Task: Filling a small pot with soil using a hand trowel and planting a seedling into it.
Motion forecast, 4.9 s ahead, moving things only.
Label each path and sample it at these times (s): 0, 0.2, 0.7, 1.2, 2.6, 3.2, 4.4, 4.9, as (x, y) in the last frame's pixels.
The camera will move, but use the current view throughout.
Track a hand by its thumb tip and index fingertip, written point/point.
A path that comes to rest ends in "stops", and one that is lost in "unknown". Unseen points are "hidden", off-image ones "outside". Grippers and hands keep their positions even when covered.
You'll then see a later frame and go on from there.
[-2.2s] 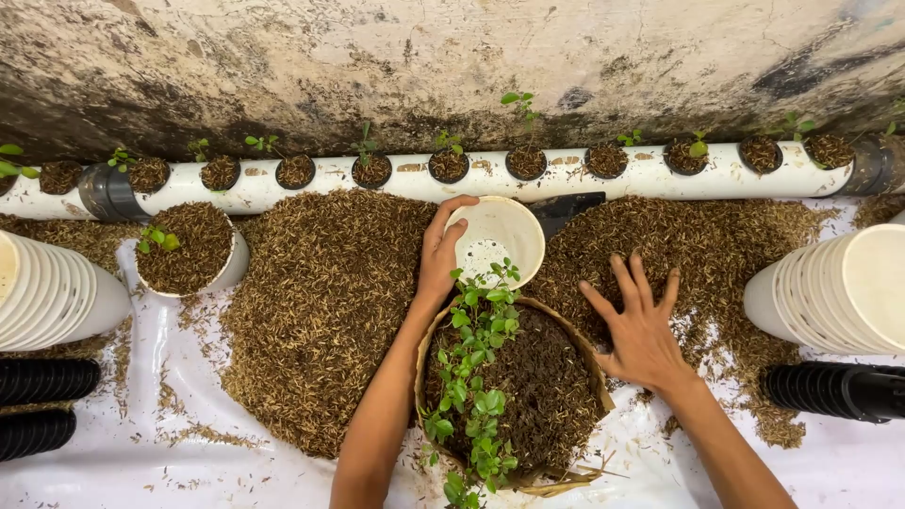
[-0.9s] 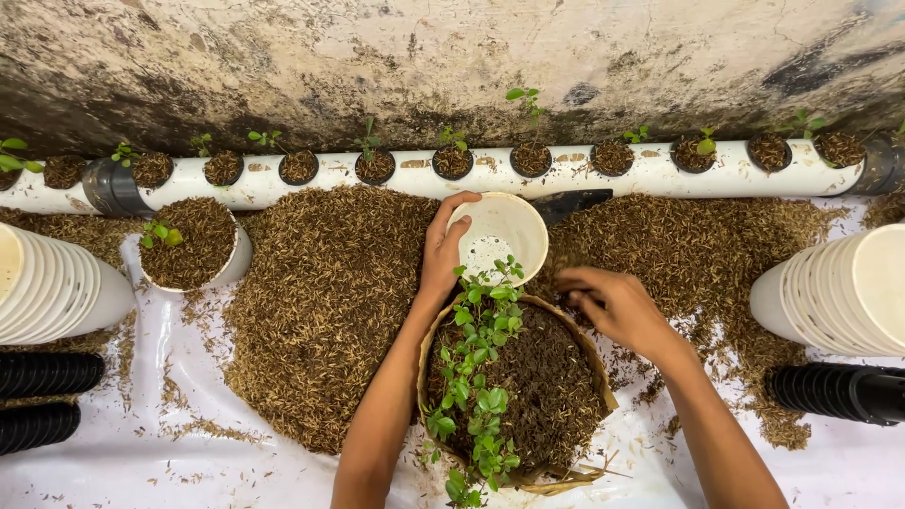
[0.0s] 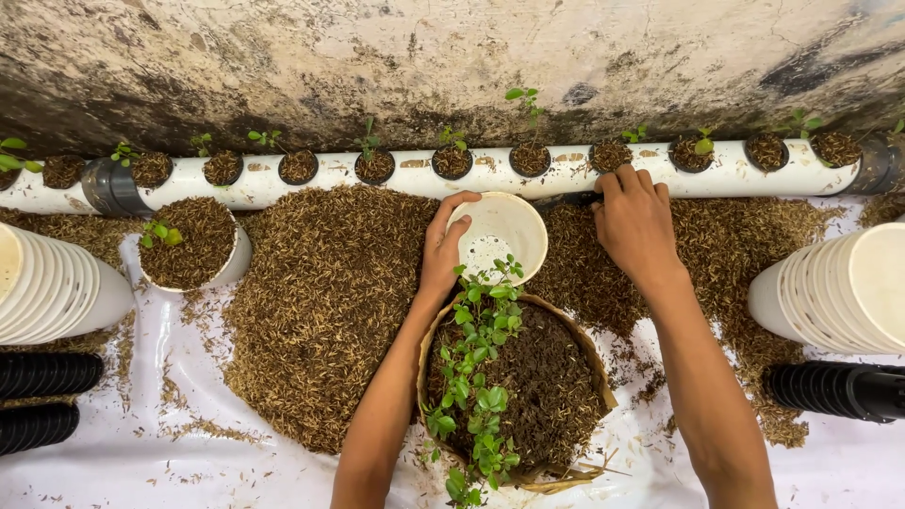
hand trowel with black blade and green handle: (585, 199) (585, 199) (585, 199) (603, 197) (650, 185) (684, 182) (623, 290) (648, 247)
right hand: (599, 208)/(601, 194) (586, 218)/(588, 213) (593, 219)/(581, 219) (615, 205)/(618, 197) (672, 180)/(674, 172) (644, 197)/(713, 153) (625, 297)/(639, 291) (665, 276)/(669, 242)

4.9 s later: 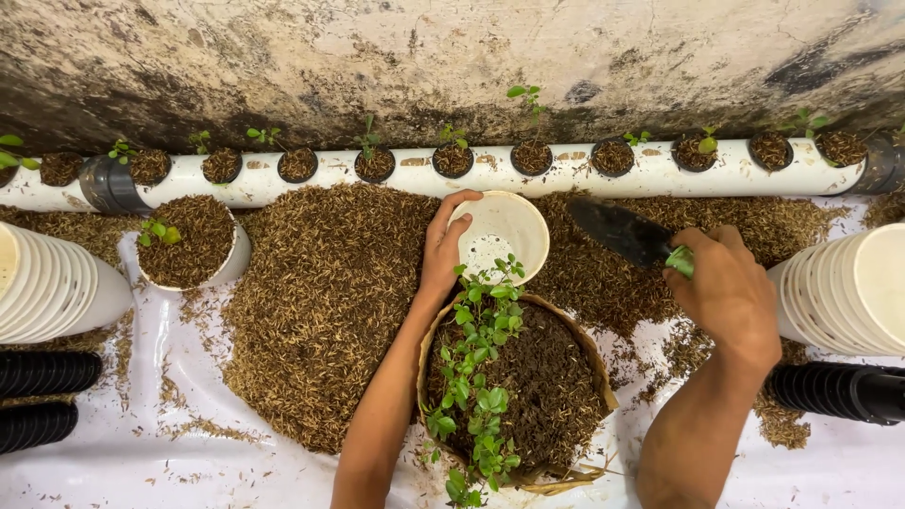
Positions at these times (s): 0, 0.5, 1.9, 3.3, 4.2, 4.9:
hand trowel with black blade and green handle: (653, 247) (647, 223) (684, 220) (617, 196) (536, 232) (540, 235)
right hand: (670, 277)/(674, 242) (673, 231)/(676, 201) (698, 222)/(719, 192) (627, 202)/(638, 177) (534, 241)/(544, 242) (538, 240)/(550, 245)

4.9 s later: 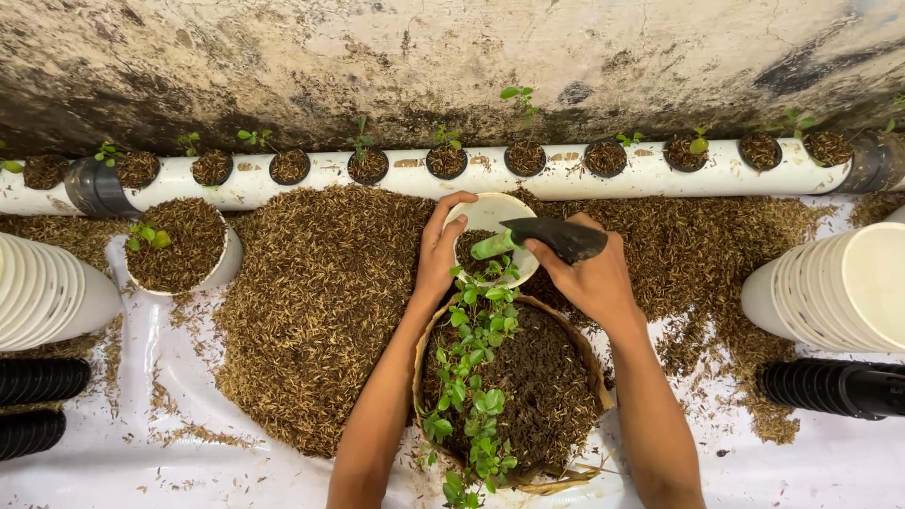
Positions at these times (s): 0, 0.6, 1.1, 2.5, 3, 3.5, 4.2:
hand trowel with black blade and green handle: (534, 236) (535, 241) (535, 228) (634, 255) (656, 234) (619, 237) (626, 231)
right hand: (532, 242)/(544, 246) (531, 237)/(531, 240) (541, 230)/(544, 228) (652, 278)/(641, 247) (687, 237)/(669, 223) (630, 244)/(634, 231) (638, 242)/(649, 228)

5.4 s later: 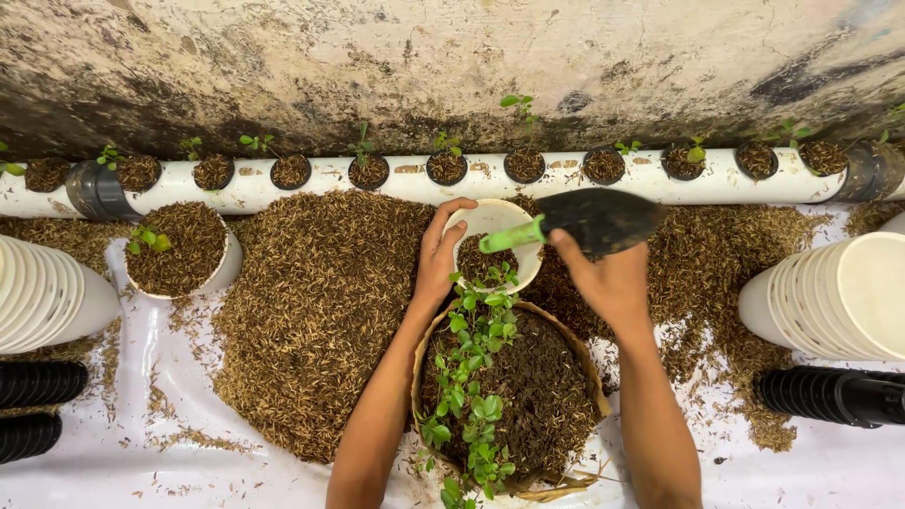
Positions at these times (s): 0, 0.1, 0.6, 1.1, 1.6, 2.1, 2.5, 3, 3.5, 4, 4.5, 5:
hand trowel with black blade and green handle: (568, 226) (544, 231) (548, 229) (536, 239) (528, 247) (522, 244) (518, 253) (521, 242) (526, 244) (527, 241) stops
right hand: (555, 224)/(556, 210) (541, 231)/(541, 225) (547, 231)/(548, 228) (540, 243)/(548, 249) (522, 249)/(525, 249) (528, 246)/(531, 251) (518, 254)/(525, 260) (527, 244)/(529, 247) (530, 241)/(529, 239) (532, 240)/(530, 237) (540, 236)/(543, 240) (536, 238)/(539, 239)

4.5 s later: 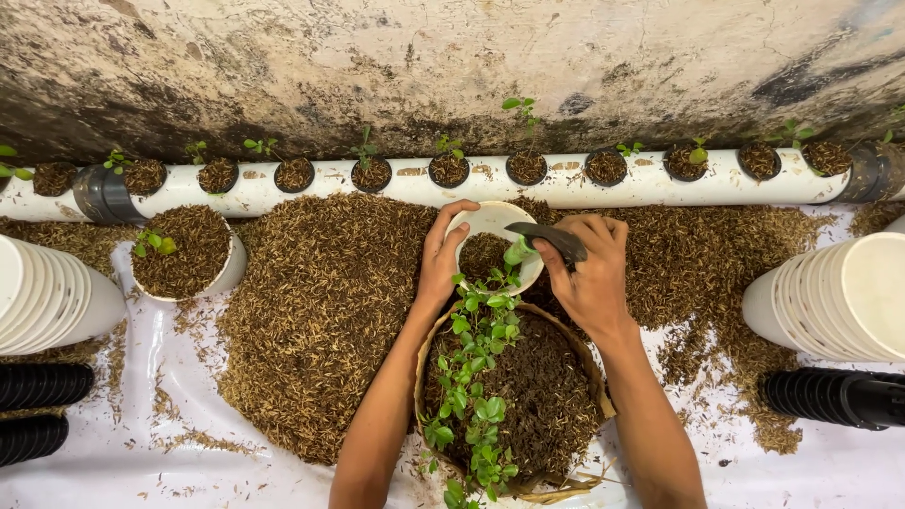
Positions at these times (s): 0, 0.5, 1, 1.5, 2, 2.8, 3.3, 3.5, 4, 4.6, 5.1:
hand trowel with black blade and green handle: (534, 242) (534, 242) (527, 242) (517, 261) (542, 260) (736, 268) (682, 276) (692, 272) (683, 272) (645, 247) (630, 247)
right hand: (541, 239)/(544, 242) (537, 240)/(539, 241) (534, 244)/(528, 237) (514, 259)/(513, 258) (538, 266)/(534, 261) (749, 302)/(754, 309) (700, 306)/(691, 297) (700, 303)/(717, 277) (697, 288)/(704, 272) (672, 254)/(662, 238) (639, 254)/(643, 242)

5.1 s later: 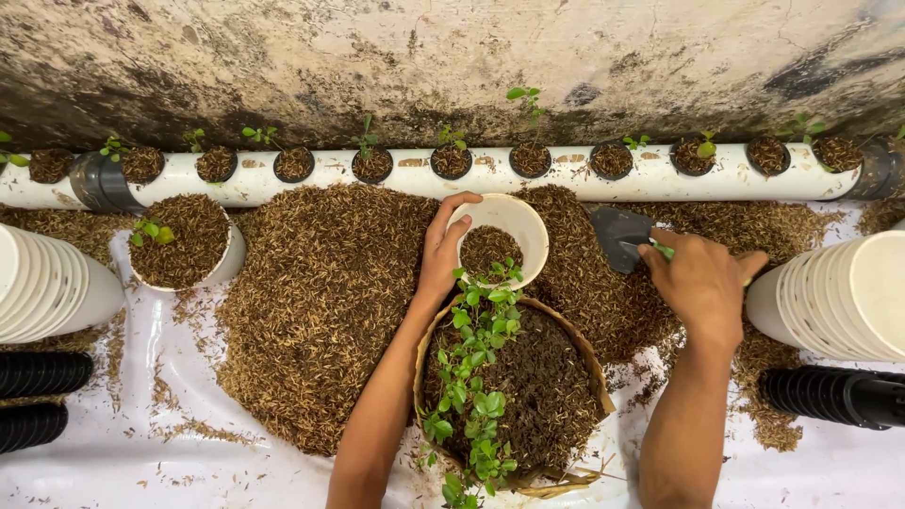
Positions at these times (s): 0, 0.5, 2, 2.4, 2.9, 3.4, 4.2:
right hand: (645, 249)/(649, 237) (660, 246)/(667, 227) (634, 246)/(643, 232) (634, 245)/(642, 233) (643, 245)/(647, 234) (642, 248)/(647, 235) (636, 251)/(640, 232)

